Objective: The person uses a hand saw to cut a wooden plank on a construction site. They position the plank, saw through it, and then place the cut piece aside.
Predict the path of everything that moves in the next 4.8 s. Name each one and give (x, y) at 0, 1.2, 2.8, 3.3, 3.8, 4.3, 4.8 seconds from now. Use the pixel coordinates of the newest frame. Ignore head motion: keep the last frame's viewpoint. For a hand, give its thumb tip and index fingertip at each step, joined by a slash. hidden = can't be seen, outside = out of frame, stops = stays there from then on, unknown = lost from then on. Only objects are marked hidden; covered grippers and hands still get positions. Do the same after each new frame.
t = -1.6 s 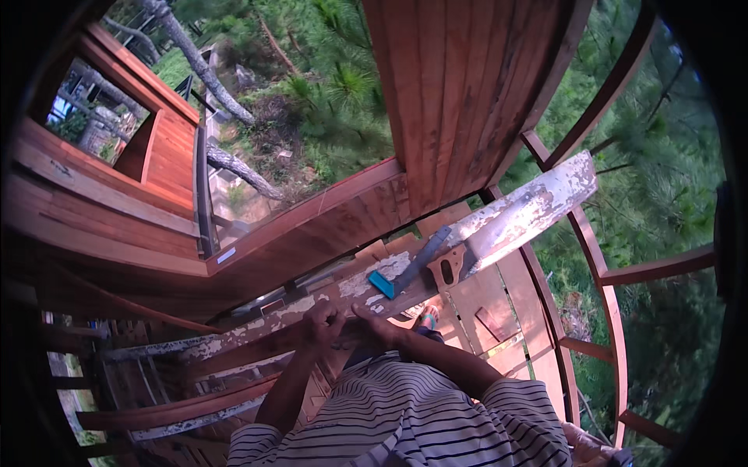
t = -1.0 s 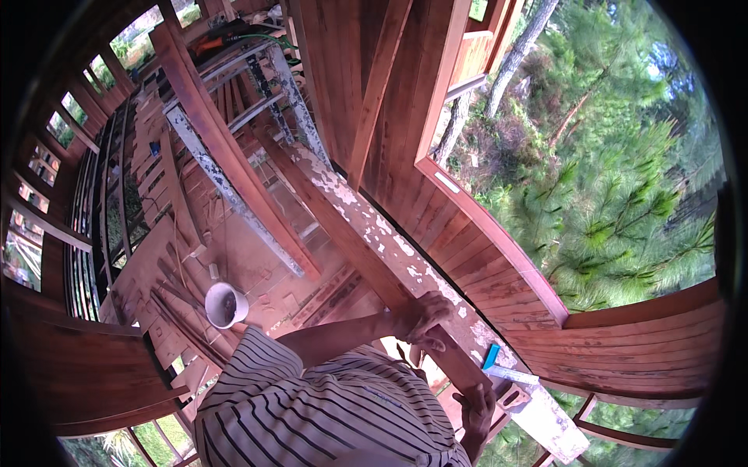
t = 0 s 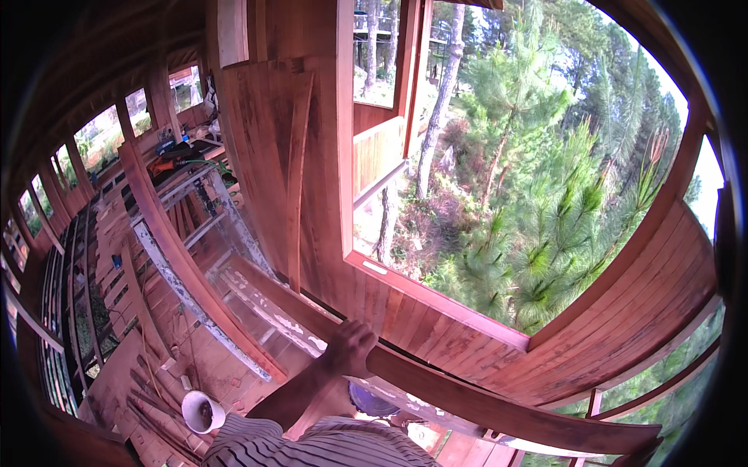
reddish wooden plank with dark stains: (374, 356) (352, 195) (265, 187) (271, 219) (267, 243) (380, 303) (390, 305)
left hand: (380, 364)/(371, 343) (374, 246)/(326, 226) (285, 201)/(254, 205) (293, 244)/(276, 236) (258, 299)/(304, 282) (351, 340)/(412, 312) (351, 331)/(422, 334)

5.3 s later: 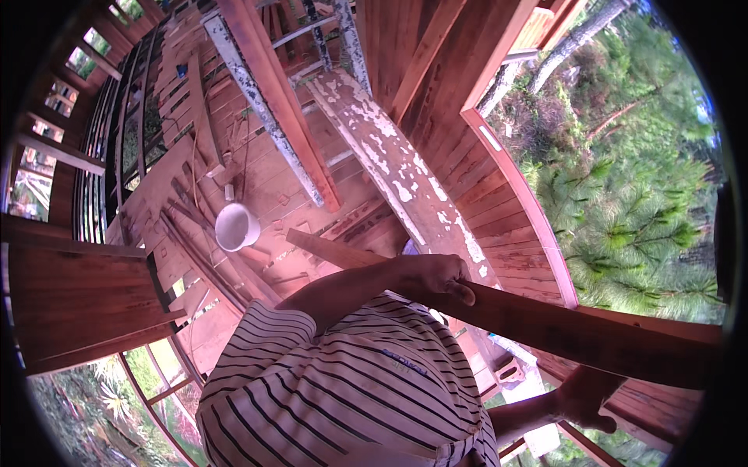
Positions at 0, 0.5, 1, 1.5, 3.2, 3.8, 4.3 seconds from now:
reddish wooden plank with dark stains: (479, 304) (400, 247) (431, 269) (433, 249) outside (479, 22) (472, 26)
left hand: (471, 302)/(456, 295) (388, 230)/(367, 237) (368, 216)/(354, 227) (355, 208)/(345, 220) unknown
right hand: (607, 428)/(630, 354) (592, 328)/(604, 296) (513, 295)/(532, 282) (521, 290)/(535, 245) (445, 218)/(473, 188) (457, 212)/(482, 196) (452, 195)/(474, 178)

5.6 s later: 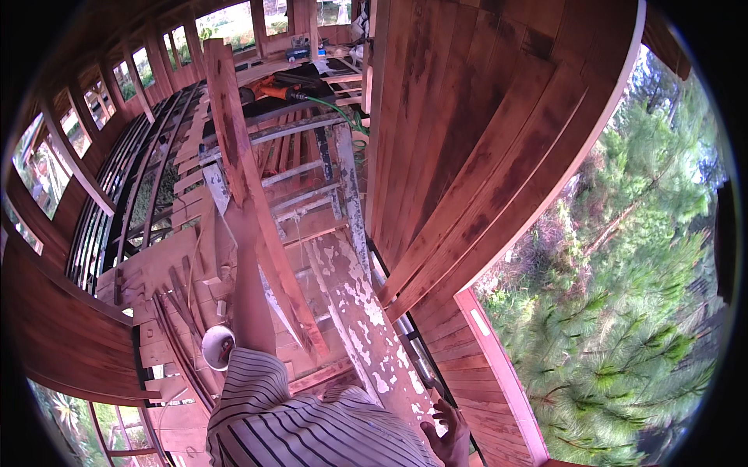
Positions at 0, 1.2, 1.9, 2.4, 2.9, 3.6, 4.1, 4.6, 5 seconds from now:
reddish wooden plank with dark patches: (245, 193) hidden (461, 445) (422, 403) (416, 392) (414, 407) stops
right hand: (426, 424)/(442, 398) outside outside outside unknown

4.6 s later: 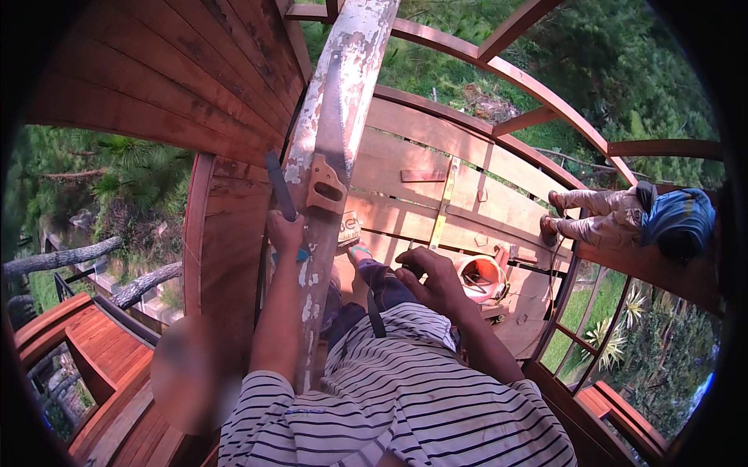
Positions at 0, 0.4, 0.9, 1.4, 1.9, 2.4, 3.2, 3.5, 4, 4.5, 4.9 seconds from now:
metal try square with turquoise handle: (285, 204) (251, 236) (273, 337) (271, 340) stops
dark pencil: (410, 251) (353, 252) (323, 264) (289, 261) (288, 262) (288, 263) (286, 261) (273, 261) (275, 260) (274, 261) (275, 253)
left hand: (298, 216)/(280, 214) (267, 254)/(251, 238) (295, 322)/(279, 310) stops
right hand: (399, 275)/(402, 261) (371, 268)/(366, 252) (324, 266)/(321, 262) (287, 264)/(291, 262) (284, 264)/(288, 261) (284, 264)/(289, 262) (282, 263)/(285, 261) (270, 266)/(272, 261) (271, 265)/(274, 261) (270, 266)/(273, 263) (269, 255)/(271, 256)

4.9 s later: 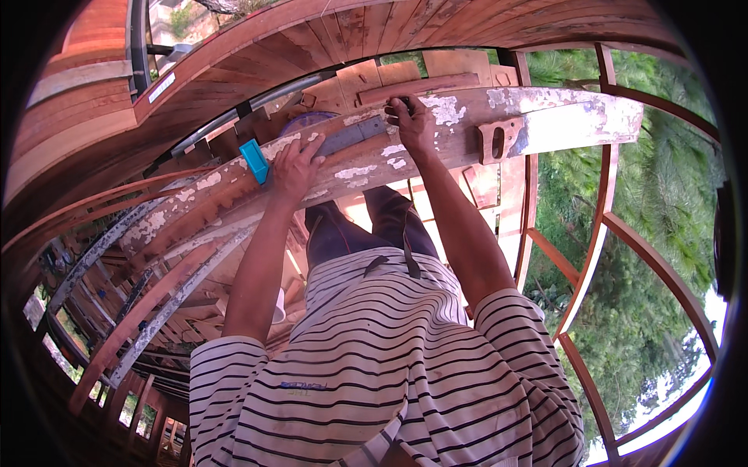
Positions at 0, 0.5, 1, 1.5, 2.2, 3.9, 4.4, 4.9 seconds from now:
metal try square with turquoise handle: (298, 155) (383, 161) (389, 159) (388, 158) (386, 160) (383, 159) (386, 154) (385, 153)
dark pencil: (400, 105) (409, 200) hidden hidden hidden (378, 128) (430, 153) hidden
left hand: (323, 160)/(321, 135) (374, 132)/(368, 139) (378, 149)/(363, 114) stops
right hand: (395, 99)/(390, 100) (399, 193)/(389, 194) (401, 189)/(392, 189) (401, 189)/(393, 187) (395, 189)/(388, 192) (381, 128)/(381, 128) (439, 158)/(433, 150) (629, 459)/(654, 435)

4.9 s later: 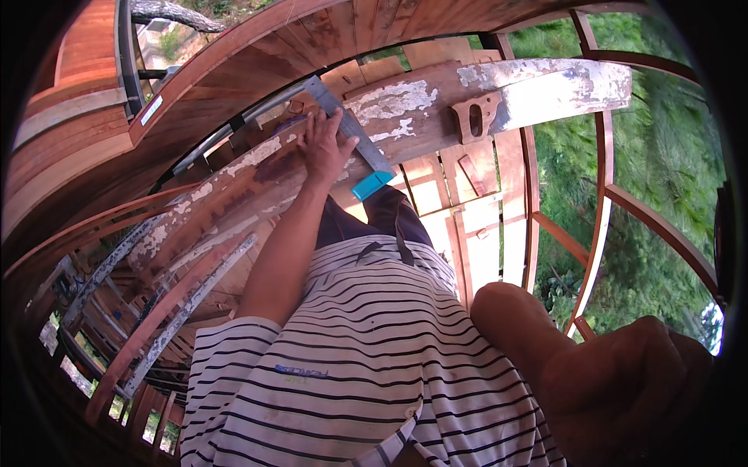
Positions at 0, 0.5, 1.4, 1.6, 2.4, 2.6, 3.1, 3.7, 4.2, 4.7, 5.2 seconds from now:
reddish wooden plank with dark patches: (231, 189) (231, 189) (231, 189) (231, 189) (242, 175) (238, 172) (227, 184) (208, 185) stops
metal try square with turquoise handle: (365, 145) (365, 147) (362, 143) (364, 144) (400, 125) stops
left hand: (357, 140)/(342, 109) (358, 140)/(342, 109) (358, 141)/(342, 110) (358, 142)/(340, 109) (323, 126)/(294, 104) (312, 125)/(281, 107) (297, 154)/(256, 133) (319, 267)/(319, 267) (323, 283)/(333, 283) (286, 372)/(280, 359) (178, 434)/(171, 419)

